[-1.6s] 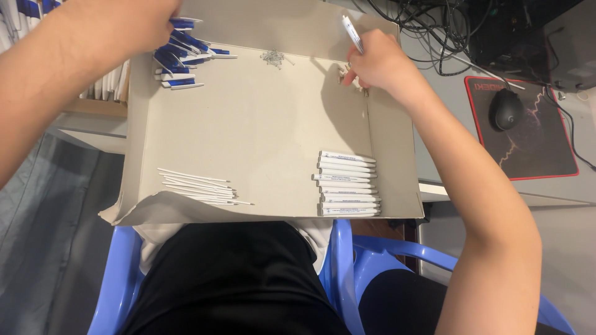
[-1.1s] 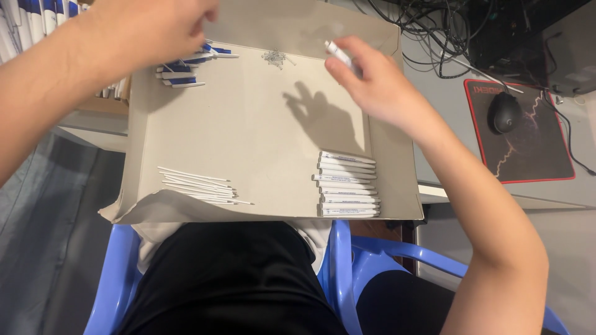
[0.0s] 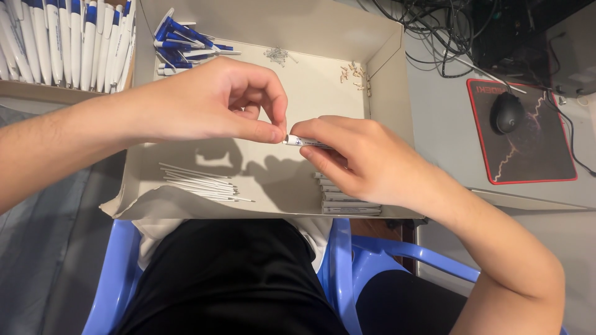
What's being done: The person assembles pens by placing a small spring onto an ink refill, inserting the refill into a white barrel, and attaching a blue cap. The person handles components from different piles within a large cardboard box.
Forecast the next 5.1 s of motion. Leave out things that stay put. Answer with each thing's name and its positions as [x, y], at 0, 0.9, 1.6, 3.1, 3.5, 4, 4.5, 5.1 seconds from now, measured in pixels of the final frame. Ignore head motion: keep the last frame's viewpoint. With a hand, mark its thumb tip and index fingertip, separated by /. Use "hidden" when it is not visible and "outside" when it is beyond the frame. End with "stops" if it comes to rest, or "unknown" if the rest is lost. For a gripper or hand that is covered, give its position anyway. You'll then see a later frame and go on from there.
white pen barrel: [315, 143] [315, 146] [323, 144] [346, 144] [343, 145] [319, 145] [307, 153] [322, 148]
thin white ink refill: [285, 142] [286, 141] [293, 135] [224, 142] hidden hidden hidden hidden
left hand: [283, 139]/[278, 130] [281, 138]/[277, 125] [265, 131]/[265, 113] [190, 124]/[195, 121] [170, 143]/[180, 154] [247, 143]/[259, 141] [275, 155]/[289, 169] [274, 142]/[279, 157]
right hand: [308, 151]/[294, 142] [305, 153]/[296, 146] [312, 152]/[303, 137] [332, 151]/[330, 144] [331, 154]/[329, 146] [327, 149]/[309, 142] [308, 153]/[309, 150] [323, 148]/[321, 144]

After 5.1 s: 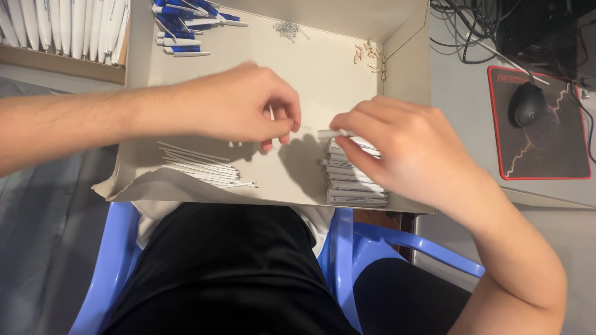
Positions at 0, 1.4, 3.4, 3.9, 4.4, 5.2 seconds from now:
white pen barrel: [339, 134] [353, 145] stops
white pen barrel: hidden hidden hidden hidden [268, 8] [328, 106]
left hand: [288, 126]/[292, 141] [284, 21]/[290, 14] unknown
right hand: [342, 134]/[339, 130] [358, 186]/[360, 183] [364, 153]/[370, 173] [363, 154]/[372, 176] [367, 120]/[364, 92] [356, 118]/[352, 128]

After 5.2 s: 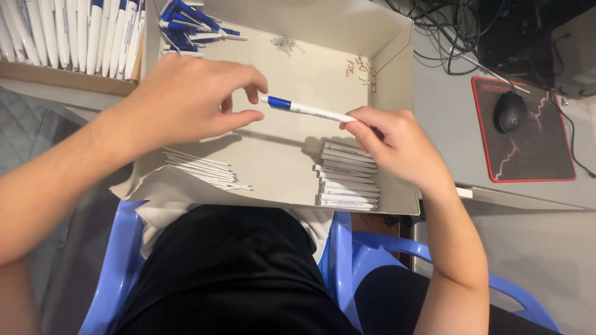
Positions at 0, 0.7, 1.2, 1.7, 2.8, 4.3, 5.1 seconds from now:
white pen barrel: [324, 114] [317, 123] [320, 130] [318, 130] [318, 127] [313, 135] [311, 136]
blue pen cap with white clip: [277, 102] [268, 115] [272, 125] [272, 125] [271, 120] [267, 125] [265, 130]
left hand: [257, 112]/[255, 96] [262, 118]/[273, 108] [266, 128]/[253, 125] [265, 127]/[251, 123] [249, 117]/[271, 113] [240, 123]/[221, 129] [263, 133]/[250, 132]
right hand: [350, 124]/[347, 134] [353, 121]/[371, 149] [350, 125]/[380, 145] [349, 127]/[376, 148] [351, 124]/[374, 151] [333, 147]/[343, 152] [338, 141]/[348, 153]

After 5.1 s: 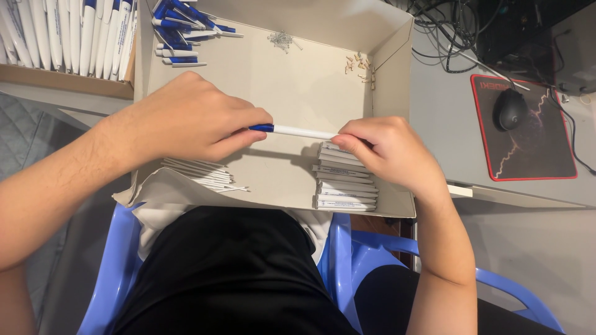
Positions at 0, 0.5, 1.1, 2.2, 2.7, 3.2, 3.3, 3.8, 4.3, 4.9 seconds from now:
left hand: [259, 131]/[246, 130] [254, 133]/[271, 117] [261, 129]/[260, 128] [260, 141]/[271, 116] [256, 125]/[266, 115] [261, 132]/[267, 116] [261, 131]/[267, 116] [258, 119]/[262, 113] [258, 120]/[262, 116] [257, 113]/[246, 120]
right hand: [336, 138]/[346, 150] [339, 134]/[344, 151] [332, 141]/[342, 140] [342, 131]/[348, 147] [336, 140]/[346, 137] [341, 133]/[344, 145] [341, 132]/[344, 145] [331, 146]/[332, 128] stops

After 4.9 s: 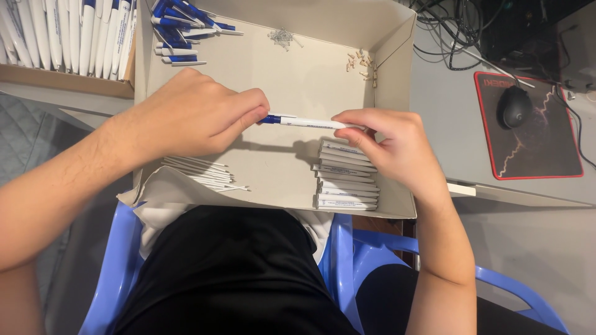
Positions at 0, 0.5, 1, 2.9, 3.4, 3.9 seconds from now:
white pen barrel: [319, 124] [330, 117] [340, 109] [449, 105] [440, 106] [398, 111]
blue pen cap with white clip: [270, 119] [268, 107] [239, 72] hidden hidden hidden
small tan pen clicker piece: hidden [288, 111] [291, 97] hidden hidden hidden
left hand: [257, 110]/[247, 118] [249, 99]/[250, 105] [226, 58]/[226, 83] [272, 41]/[261, 37] unknown
right hand: [341, 131]/[337, 125] [351, 120]/[346, 118] [358, 116]/[352, 116] [454, 122]/[451, 120] [448, 124]/[445, 121] [412, 122]/[408, 125]

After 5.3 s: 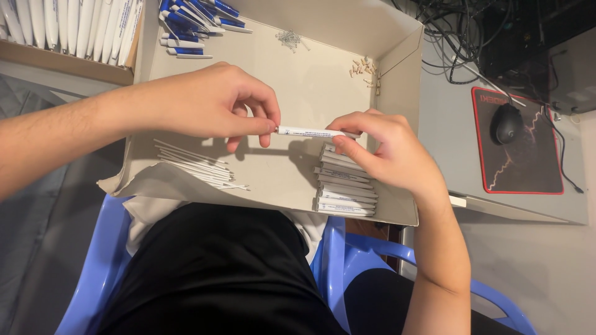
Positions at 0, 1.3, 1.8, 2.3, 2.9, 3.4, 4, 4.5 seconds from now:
white pen barrel: [315, 133] [323, 127] [326, 121] [328, 117] [329, 116] [327, 119] [325, 128] [340, 134]
thin white ink refill: [277, 129] [287, 110] [265, 92] [249, 83] [224, 123] [201, 145] [195, 152] [195, 152]
left hand: [269, 130]/[271, 141] [232, 98]/[230, 101] [203, 80]/[200, 82] [187, 75]/[180, 81] [183, 99]/[178, 101] [172, 109]/[161, 114] [276, 128]/[287, 127] [301, 139]/[306, 144]
right hand: [335, 138]/[331, 138] [344, 138]/[334, 134] [346, 136]/[338, 129] [346, 135]/[340, 128] [347, 134]/[340, 127] [344, 135]/[336, 132] [348, 132]/[337, 129] [364, 134]/[352, 134]

